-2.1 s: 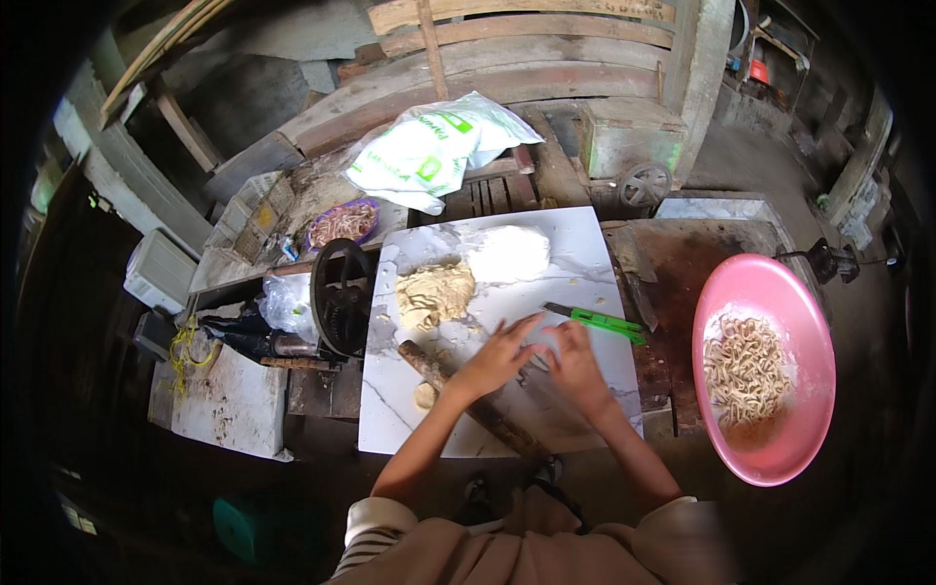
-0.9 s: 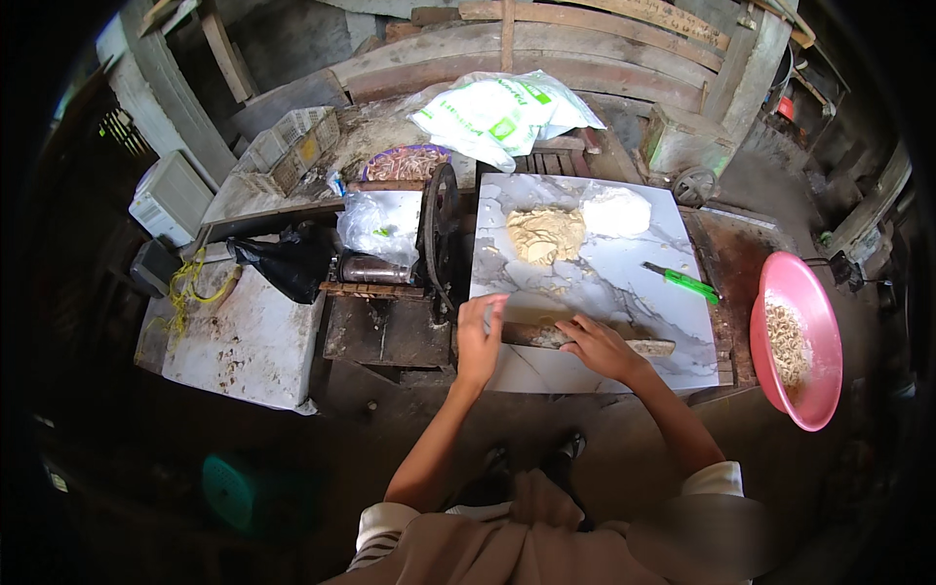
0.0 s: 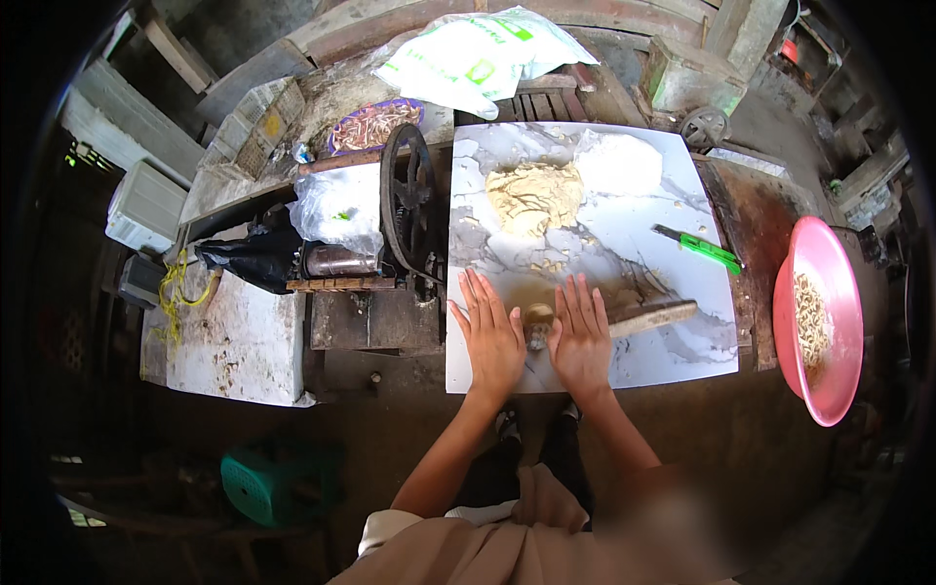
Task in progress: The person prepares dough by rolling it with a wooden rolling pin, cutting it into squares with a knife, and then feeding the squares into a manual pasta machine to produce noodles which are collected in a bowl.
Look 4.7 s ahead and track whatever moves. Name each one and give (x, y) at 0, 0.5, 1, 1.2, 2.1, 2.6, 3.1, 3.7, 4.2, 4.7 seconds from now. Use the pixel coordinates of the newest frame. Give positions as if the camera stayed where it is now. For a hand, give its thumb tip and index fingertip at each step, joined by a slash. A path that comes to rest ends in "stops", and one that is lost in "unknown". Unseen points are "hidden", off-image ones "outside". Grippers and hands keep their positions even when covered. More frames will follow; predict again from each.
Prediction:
wooden rolling pin: (592, 326) (585, 320) (583, 301) (588, 334) (589, 297) (595, 326) (596, 318) (604, 323) (607, 314) (605, 325)
left hand: (515, 300)/(480, 269) (514, 287)/(474, 256) (510, 245)/(468, 217) (517, 307)/(482, 272) (526, 256)/(496, 220) (540, 305)/(512, 268) (546, 314)/(528, 276) (539, 328)/(535, 306) (523, 283)/(514, 269) (522, 305)/(510, 286)
right hand: (557, 315)/(563, 284) (552, 306)/(563, 270) (556, 269)/(568, 232) (556, 325)/(566, 286) (555, 267)/(563, 237) (559, 308)/(564, 276) (553, 317)/(564, 284) (585, 337)/(585, 306) (558, 282)/(572, 277) (559, 305)/(575, 261)

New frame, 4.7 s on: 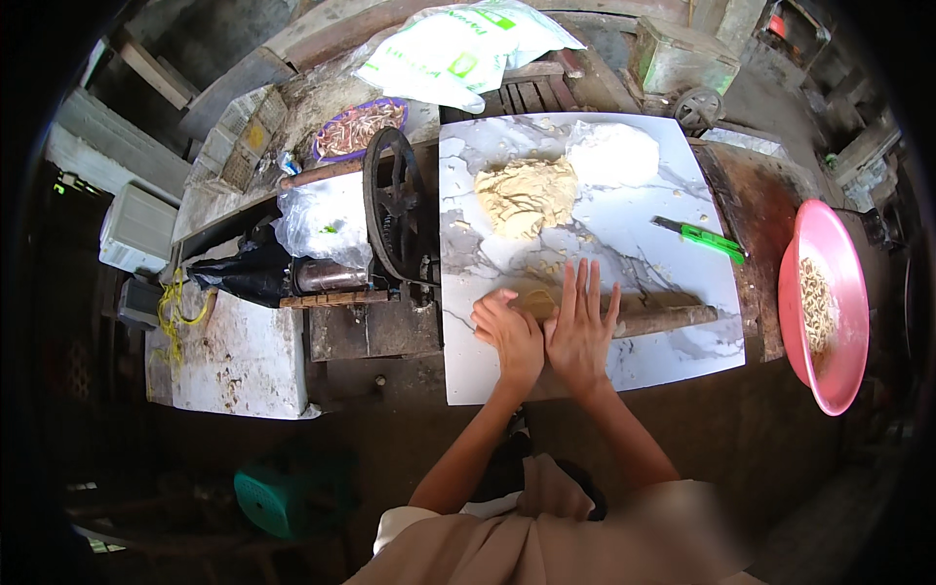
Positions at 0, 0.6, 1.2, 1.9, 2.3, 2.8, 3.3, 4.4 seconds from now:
wooden rolling pin: (607, 326) (609, 323) (608, 325) (601, 321) (602, 305) (621, 333) (624, 321) (605, 323)
left hand: (520, 308)/(506, 289) (520, 305)/(504, 284) (520, 307)/(506, 286) (523, 310)/(507, 291) (523, 296)/(504, 280) (526, 337)/(504, 308) (526, 287)/(522, 263) (515, 286)/(492, 255)
right hand: (559, 308)/(573, 261) (550, 307)/(571, 266) (545, 308)/(562, 272) (540, 310)/(548, 277) (535, 294)/(551, 254) (565, 337)/(563, 303) (578, 325)/(583, 294) (547, 291)/(557, 246)

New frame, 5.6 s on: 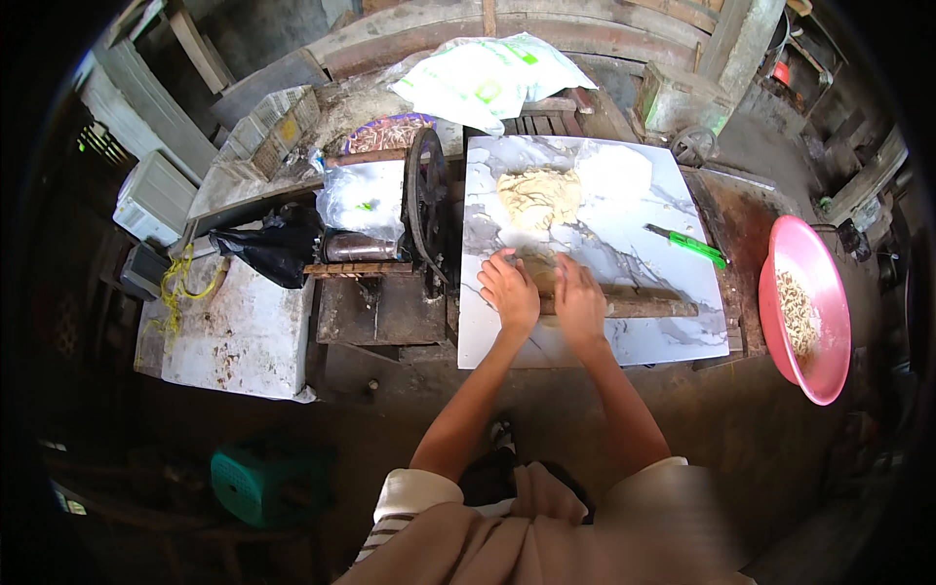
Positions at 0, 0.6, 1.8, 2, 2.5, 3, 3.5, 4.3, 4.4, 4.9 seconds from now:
wooden rolling pin: (600, 307) (595, 307) (598, 295) (593, 282) (595, 285) (597, 315) (596, 305) (583, 322) (583, 313) (583, 326)
left hand: (519, 266)/(508, 252) (519, 275)/(514, 255) (516, 276)/(510, 257) (514, 254)/(506, 236) (517, 258)/(511, 240) (522, 305)/(511, 269) (529, 291)/(519, 256) (513, 302)/(500, 278) (512, 288)/(495, 265) (509, 305)/(489, 276)
right hand: (559, 276)/(566, 261) (574, 273)/(581, 275) (559, 270)/(573, 252) (559, 246)/(572, 228) (559, 250)/(570, 230) (553, 303)/(567, 273) (548, 290)/(562, 262) (538, 325)/(542, 300) (535, 303)/(544, 277) (533, 316)/(544, 280)

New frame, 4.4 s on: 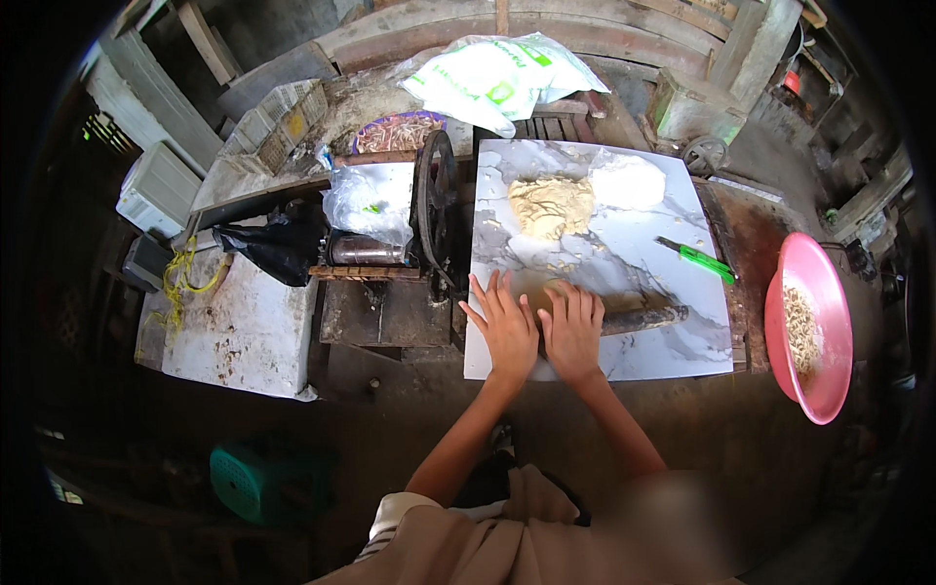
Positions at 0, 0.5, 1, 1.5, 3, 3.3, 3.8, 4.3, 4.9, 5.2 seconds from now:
wooden rolling pin: (591, 326) (591, 339) (588, 312) (588, 297) (614, 332) (611, 303) (609, 315) (611, 315) (597, 323) (607, 292)
left hand: (521, 298)/(504, 274) (517, 315)/(498, 285) (517, 275)/(501, 248) (523, 242)/(505, 215) (536, 295)/(511, 258) (535, 245)/(505, 215) (534, 275)/(509, 245) (544, 291)/(516, 261) (527, 300)/(494, 271) (540, 261)/(505, 236)
right hand: (543, 314)/(553, 288) (541, 327)/(554, 291) (545, 279)/(568, 245) (559, 250)/(581, 222) (567, 303)/(586, 272) (565, 255)/(584, 227) (558, 283)/(573, 253) (557, 298)/(576, 263) (562, 334)/(562, 304) (573, 298)/(575, 275)

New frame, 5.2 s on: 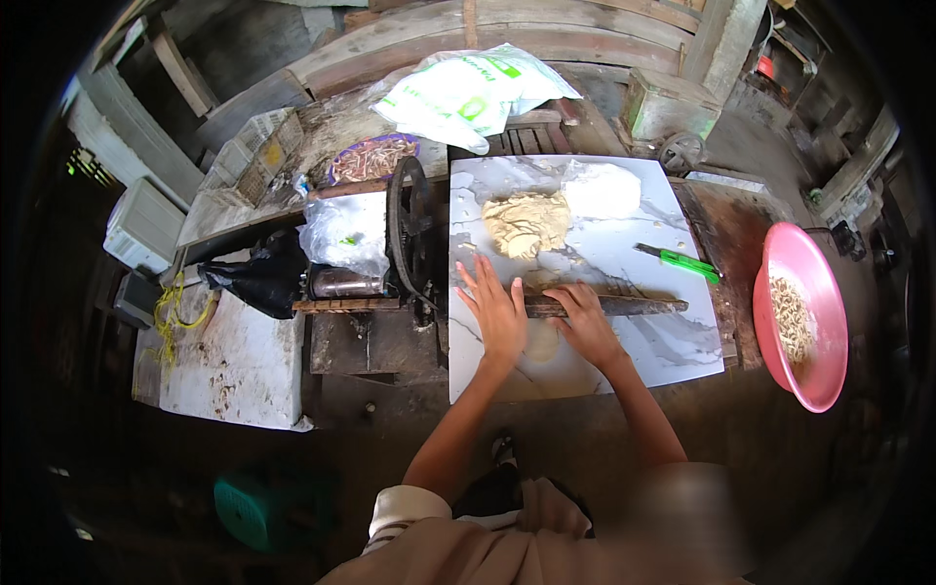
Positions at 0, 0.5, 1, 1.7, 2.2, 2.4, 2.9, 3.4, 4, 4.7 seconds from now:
wooden rolling pin: (588, 306) (590, 294) (589, 306) (593, 335) (597, 338) (597, 330) (582, 289) (588, 309) (594, 337) (592, 305)
left hand: (518, 281)/(481, 258) (514, 264)/(473, 247) (514, 295)/(485, 268) (515, 328)/(495, 303) (517, 327)/(494, 299) (513, 319)/(492, 294) (504, 263)/(465, 250) (514, 309)/(490, 278) (525, 360)/(512, 325) (514, 276)/(483, 252)
right hand: (554, 314)/(554, 291) (552, 277)/(562, 261) (549, 301)/(561, 274) (548, 337)/(554, 308) (548, 350)/(550, 323) (557, 342)/(553, 311) (561, 258)/(566, 261) (563, 298)/(571, 288) (570, 358)/(576, 326) (558, 301)/(565, 272)

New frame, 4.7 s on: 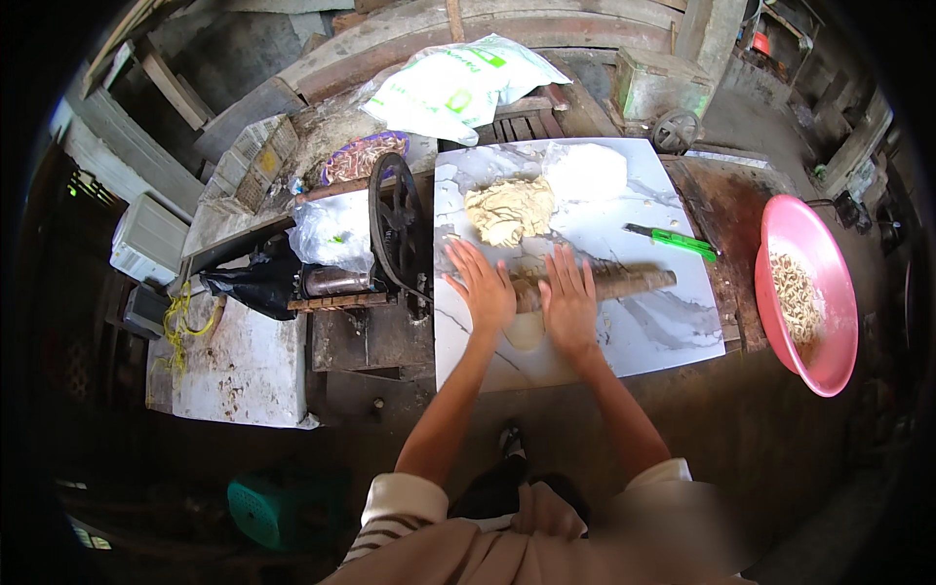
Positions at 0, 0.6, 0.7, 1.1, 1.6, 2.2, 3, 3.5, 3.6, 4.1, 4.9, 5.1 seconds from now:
wooden rolling pin: (579, 290) (578, 283) (580, 283) (595, 311) (653, 265) (660, 252) stops
green utility knife: (674, 240) (674, 240) (674, 240) (674, 240) (674, 240) (670, 234) (590, 292) (579, 283) (576, 281) (575, 278) (605, 275) (605, 273)
left hand: (500, 264)/(467, 242) (512, 264)/(488, 236) (519, 273)/(503, 242) (539, 328)/(548, 295) (622, 262)/(628, 233) (639, 239)/(632, 210) (505, 321)/(492, 291) (520, 348)/(506, 308) unknown
right hand: (545, 287)/(552, 257) (539, 285)/(547, 250) (537, 288)/(548, 252) (584, 327)/(579, 292) (633, 268)/(642, 244) (655, 240)/(658, 225) (550, 297)/(554, 287) (547, 290)/(549, 289) (546, 290)/(547, 290) (543, 290)/(541, 288) (570, 273)/(577, 262) (558, 269)/(561, 253)

